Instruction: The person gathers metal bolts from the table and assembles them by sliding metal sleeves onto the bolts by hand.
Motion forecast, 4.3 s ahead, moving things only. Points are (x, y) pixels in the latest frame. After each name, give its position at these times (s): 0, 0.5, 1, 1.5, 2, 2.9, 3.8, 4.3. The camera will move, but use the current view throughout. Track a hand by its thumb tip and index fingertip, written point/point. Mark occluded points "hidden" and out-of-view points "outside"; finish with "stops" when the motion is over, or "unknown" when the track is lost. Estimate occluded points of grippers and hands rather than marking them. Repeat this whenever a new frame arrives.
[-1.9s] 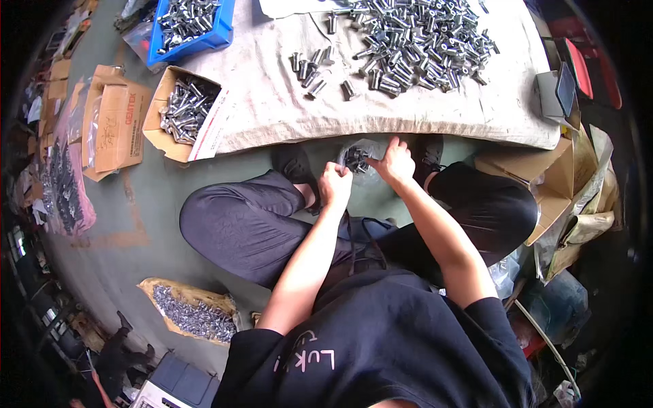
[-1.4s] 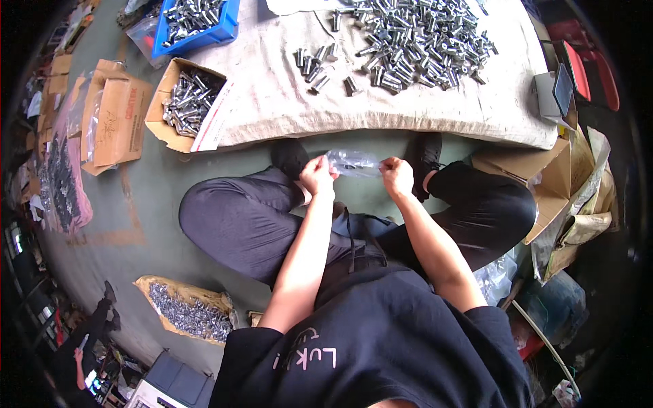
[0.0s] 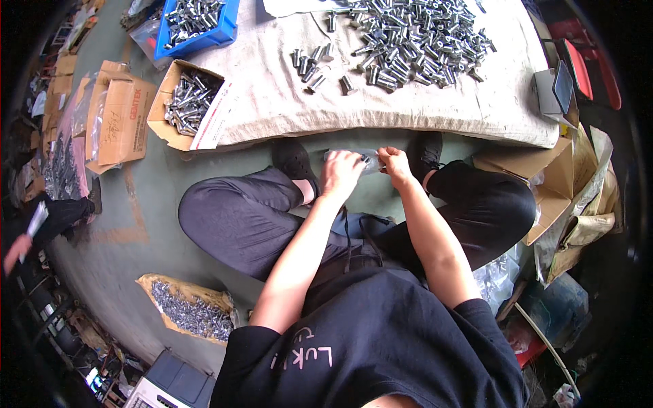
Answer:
handful of metal bolts and sleeves: (310, 66) (310, 66) (310, 66) (316, 63) (321, 61) hidden (371, 61) (370, 62)
left hand: (364, 165)/(358, 156) (352, 165)/(345, 152) (341, 158)/(332, 154) (337, 69)/(319, 44) (332, 58)/(328, 45) (411, 85)/(402, 61) (390, 75)/(381, 61) (389, 76)/(380, 64)
right hand: (378, 148)/(378, 156) (374, 144)/(380, 144) (376, 166)/(385, 150) (399, 156)/(396, 141) (391, 162)/(387, 155) (396, 169)/(394, 162) (393, 173)/(388, 161) (392, 177)/(387, 165)

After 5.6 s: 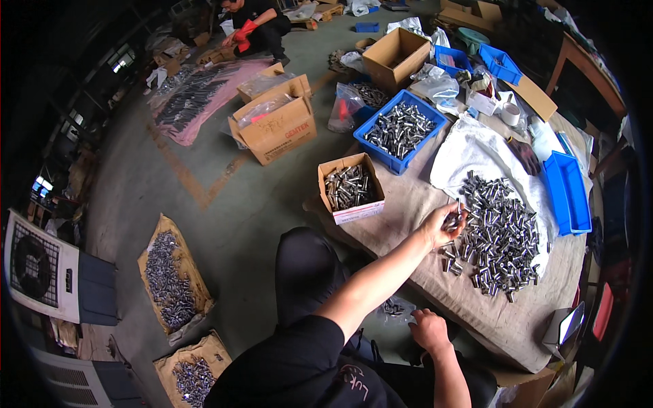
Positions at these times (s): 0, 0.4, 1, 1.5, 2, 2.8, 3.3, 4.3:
handful of metal bolts and sleeves: (451, 220) (402, 307) (376, 330) (383, 329) (383, 331) stops
left hand: (456, 202)/(461, 207) (416, 291)/(424, 301) (386, 326)/(383, 328) (390, 326)/(388, 330) (389, 331)/(386, 332) stops
right hand: (412, 326)/(416, 317) (415, 320)/(419, 312) (412, 331)/(416, 322) (407, 334)/(411, 325) stops

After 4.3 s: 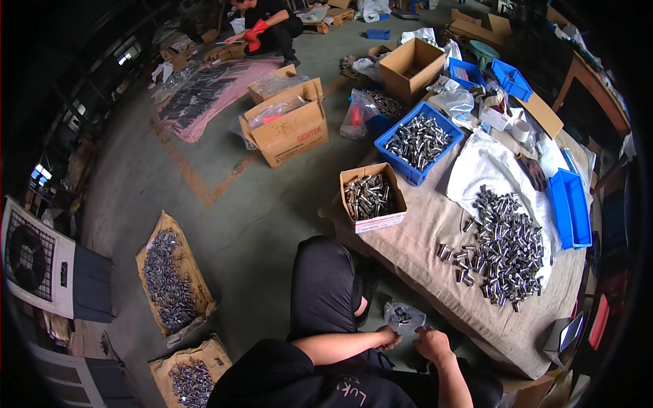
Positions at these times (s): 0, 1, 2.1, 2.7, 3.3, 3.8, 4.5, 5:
handful of metal bolts and sleeves: (391, 342) (416, 328) (405, 317) (398, 319) (403, 327) (402, 330) stops
left hand: (399, 340)/(395, 342) (428, 313)/(429, 321) (407, 290)/(421, 303) (405, 289)/(409, 310) (410, 301)/(410, 320) (411, 303)/(411, 321) (409, 300)/(411, 322) (414, 304)/(414, 324)
right hand: (415, 343)/(419, 332) (433, 317)/(428, 311) (421, 317)/(427, 308) (414, 320)/(419, 314) (411, 327)/(416, 315) stops

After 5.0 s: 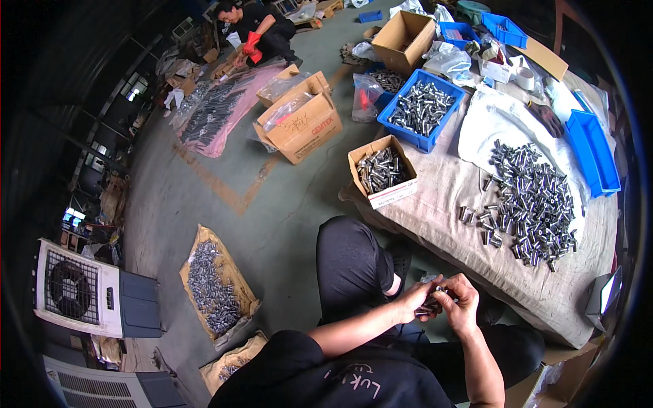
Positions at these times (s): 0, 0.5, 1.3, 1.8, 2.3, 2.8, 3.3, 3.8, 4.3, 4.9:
handful of metal bolts and sleeves: (430, 304) (428, 305) (428, 307) (428, 307) (427, 307) (428, 307) (427, 307) (421, 317) (416, 311) (417, 312)
left hand: (439, 273)/(442, 295) (440, 275)/(442, 295) (438, 278)/(440, 300) (436, 279)/(439, 299) (434, 281)/(440, 298) (434, 281)/(441, 298) (436, 283)/(440, 299) (432, 293)/(436, 302) (427, 297)/(426, 307) (430, 296)/(432, 308)
right hand: (436, 294)/(440, 288) (433, 295)/(439, 287) (432, 296)/(437, 288) (431, 296)/(437, 289) (431, 296)/(436, 288) (432, 296)/(436, 288) (432, 295)/(437, 288) (413, 317)/(418, 305) (370, 233)/(382, 237) (450, 58)/(451, 74)

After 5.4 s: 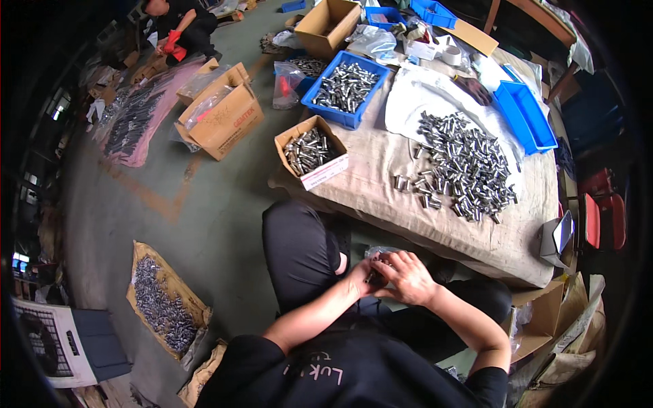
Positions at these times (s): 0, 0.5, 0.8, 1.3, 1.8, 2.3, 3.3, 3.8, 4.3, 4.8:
handful of metal bolts and sleeves: (377, 276) (382, 273) (383, 270) (385, 272) (386, 272) (384, 268) (368, 275) (369, 271) (376, 270) (381, 260)
left hand: (381, 253)/(390, 255) (386, 250)/(398, 251) (388, 252)/(399, 251) (385, 253)/(398, 253) (385, 255)/(394, 257) (387, 254)/(391, 258) (375, 258)/(379, 266) (375, 250)/(378, 259) (378, 255)/(382, 262) (386, 248)/(401, 248)
right hand: (380, 295)/(377, 263) (382, 286)/(382, 258) (385, 278)/(384, 261) (385, 277)/(384, 262) (384, 278)/(387, 267) (381, 285)/(391, 276) (418, 207)/(412, 213) (399, 180)/(398, 190) (385, 273)/(391, 240) (380, 274)/(382, 251)

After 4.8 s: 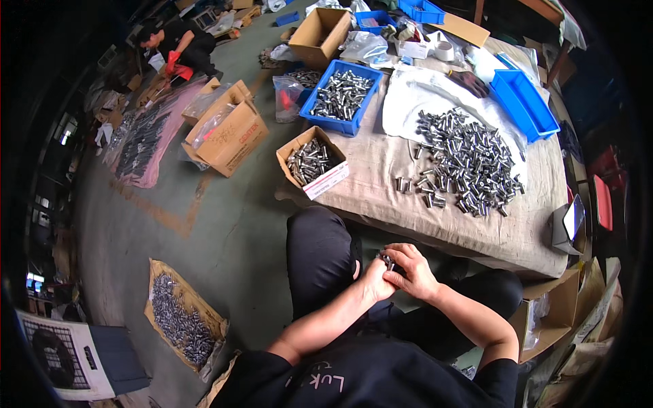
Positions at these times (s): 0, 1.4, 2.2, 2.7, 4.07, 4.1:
handful of metal bolts and sleeves: (388, 263) (447, 210) (454, 204) (452, 212) hidden hidden
left hand: (392, 251)/(407, 250) (450, 190)/(451, 201) (449, 183)/(456, 191) (447, 191)/(456, 197) (449, 201)/(458, 203) (449, 201)/(458, 203)
right hand: (385, 277)/(386, 254) (450, 200)/(452, 197) (446, 195)/(448, 187) (446, 193)/(447, 186) (444, 192)/(446, 195) (445, 193)/(447, 195)

